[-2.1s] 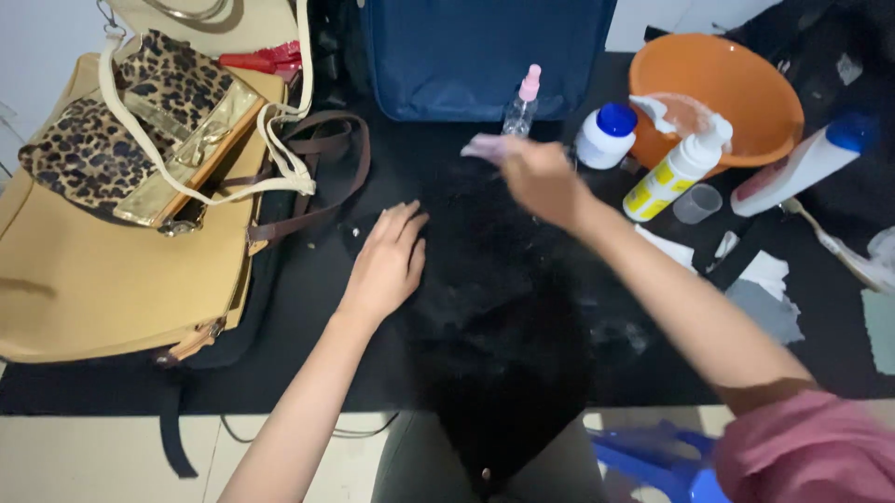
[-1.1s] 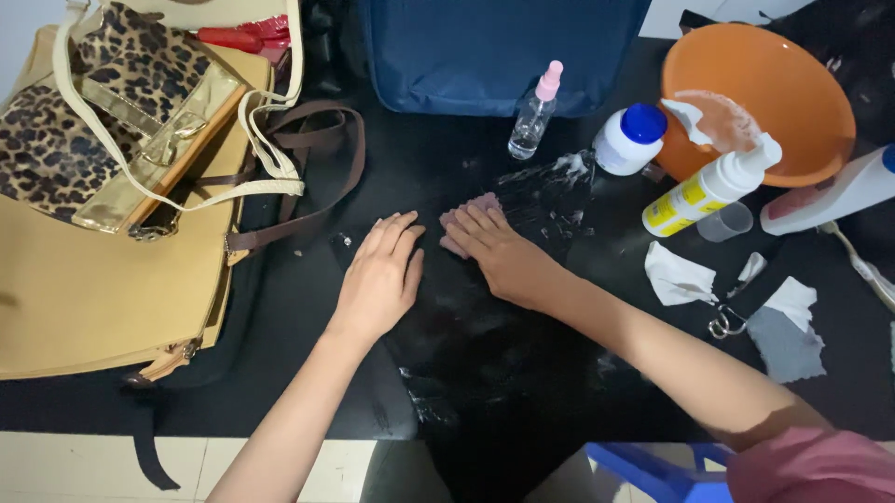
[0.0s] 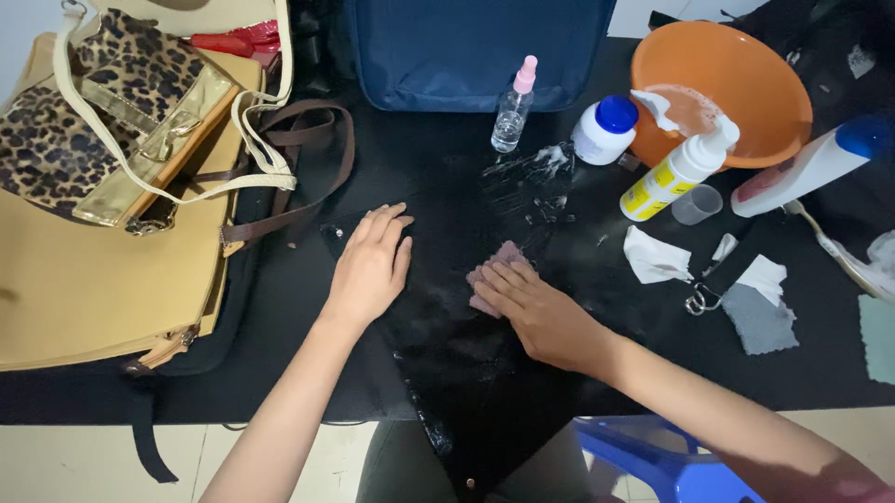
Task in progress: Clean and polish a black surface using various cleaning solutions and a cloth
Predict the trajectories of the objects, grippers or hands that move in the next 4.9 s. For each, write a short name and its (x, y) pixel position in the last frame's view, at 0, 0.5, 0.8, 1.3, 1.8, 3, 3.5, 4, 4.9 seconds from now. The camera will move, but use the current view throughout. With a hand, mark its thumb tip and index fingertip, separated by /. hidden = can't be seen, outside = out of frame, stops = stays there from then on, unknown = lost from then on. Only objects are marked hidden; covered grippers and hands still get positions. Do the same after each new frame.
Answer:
small pink cloth: (496, 277) (516, 303) (552, 279) (482, 177) (491, 178) (502, 193) (530, 226) (556, 259) (538, 163)
left hand: (410, 240)/(411, 222) (406, 237)/(411, 222) (431, 220)/(435, 203) (456, 204)/(464, 190) (458, 203)/(464, 189) (454, 201)/(464, 187) (456, 200)/(465, 189) (458, 203)/(466, 194) (503, 197)/(508, 176)
right hand: (506, 312)/(469, 288) (533, 338)/(492, 317) (569, 253)/(534, 263) (496, 196)/(467, 170) (500, 202)/(469, 177) (514, 213)/(479, 195) (546, 245)/(504, 231) (569, 277)/(525, 262) (538, 176)/(508, 159)

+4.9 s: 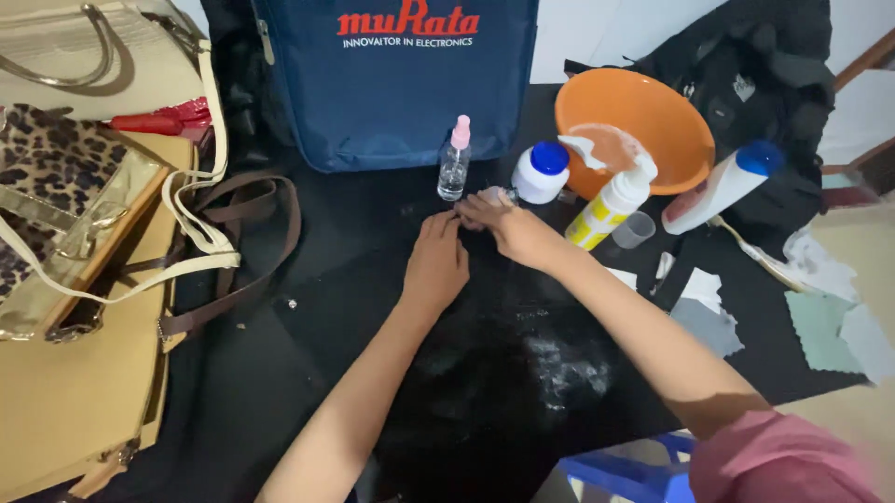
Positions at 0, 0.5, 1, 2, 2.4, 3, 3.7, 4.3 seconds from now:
small pink cloth: (485, 205) (494, 213) (509, 238) (510, 210) (502, 296) (457, 228) (357, 408) (482, 247)
left hand: (457, 241)/(459, 220) (458, 244)/(459, 221) (460, 243)/(460, 221) (460, 243)/(459, 222) (448, 229)/(448, 208) (285, 306)/(289, 285) stops
right hand: (488, 218)/(456, 205) (503, 233)/(471, 226) (524, 260)/(485, 245) (510, 232)/(487, 202) (499, 276)/(481, 287) (448, 267)/(437, 246) (383, 413)/(343, 407) (498, 290)/(460, 279)

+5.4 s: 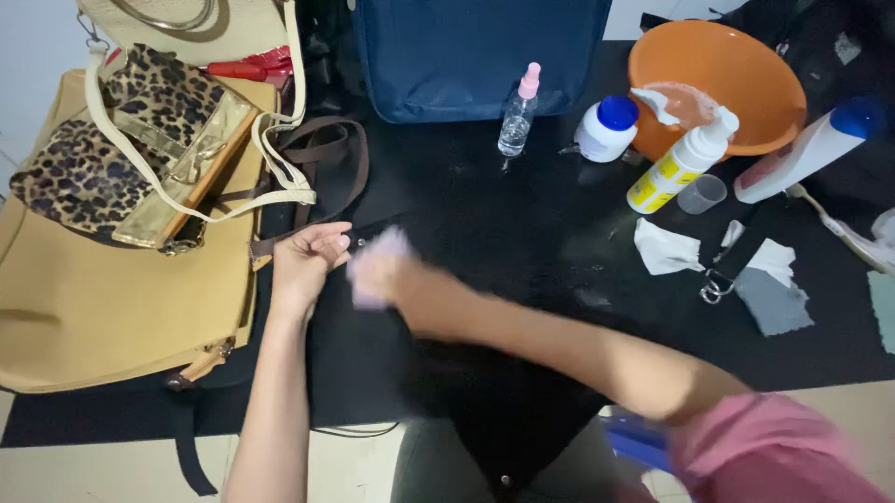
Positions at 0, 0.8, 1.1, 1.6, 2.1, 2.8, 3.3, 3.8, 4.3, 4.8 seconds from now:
small pink cloth: (376, 267) (527, 227) (461, 292) (463, 254) (443, 255) (425, 242) (464, 224) (476, 236) (473, 244) (477, 267)
right hand: (401, 290)/(364, 274) (542, 254)/(534, 251) (478, 344)/(467, 312) (472, 296)/(455, 268) (453, 277)/(434, 266) (438, 268)/(418, 257) (493, 254)/(462, 244) (502, 264)/(470, 247) (495, 279)/(469, 262) (500, 292)/(475, 292)

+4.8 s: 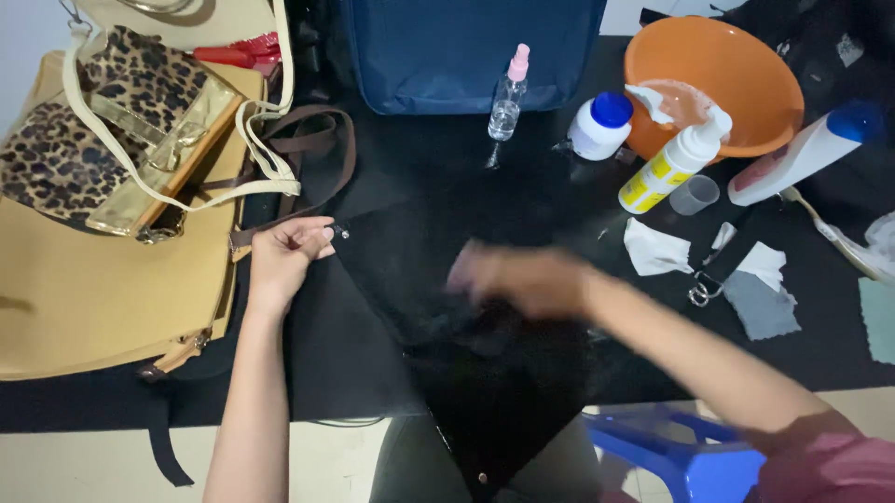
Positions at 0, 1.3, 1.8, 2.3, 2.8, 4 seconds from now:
small pink cloth: (467, 268) (444, 232) (382, 239) (402, 187) (524, 147) (477, 280)
right hand: (489, 294)/(465, 293) (449, 259)/(432, 250) (398, 261)/(392, 233) (401, 211)/(380, 195) (509, 176)/(507, 172) (492, 290)/(475, 286)

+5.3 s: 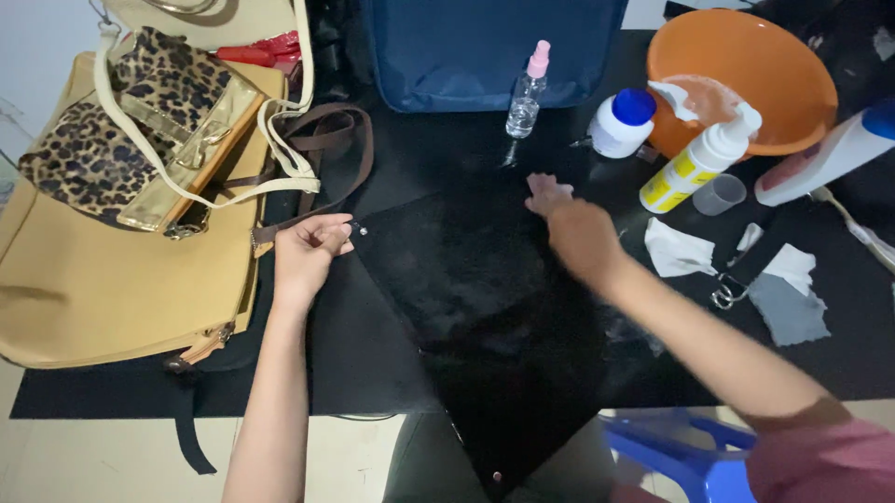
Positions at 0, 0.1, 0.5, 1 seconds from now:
small pink cloth: (547, 193) (506, 262) (537, 197) (486, 251)
right hand: (506, 276)/(500, 253) (503, 302)/(495, 278) (529, 215)/(525, 201) (465, 286)/(467, 280)

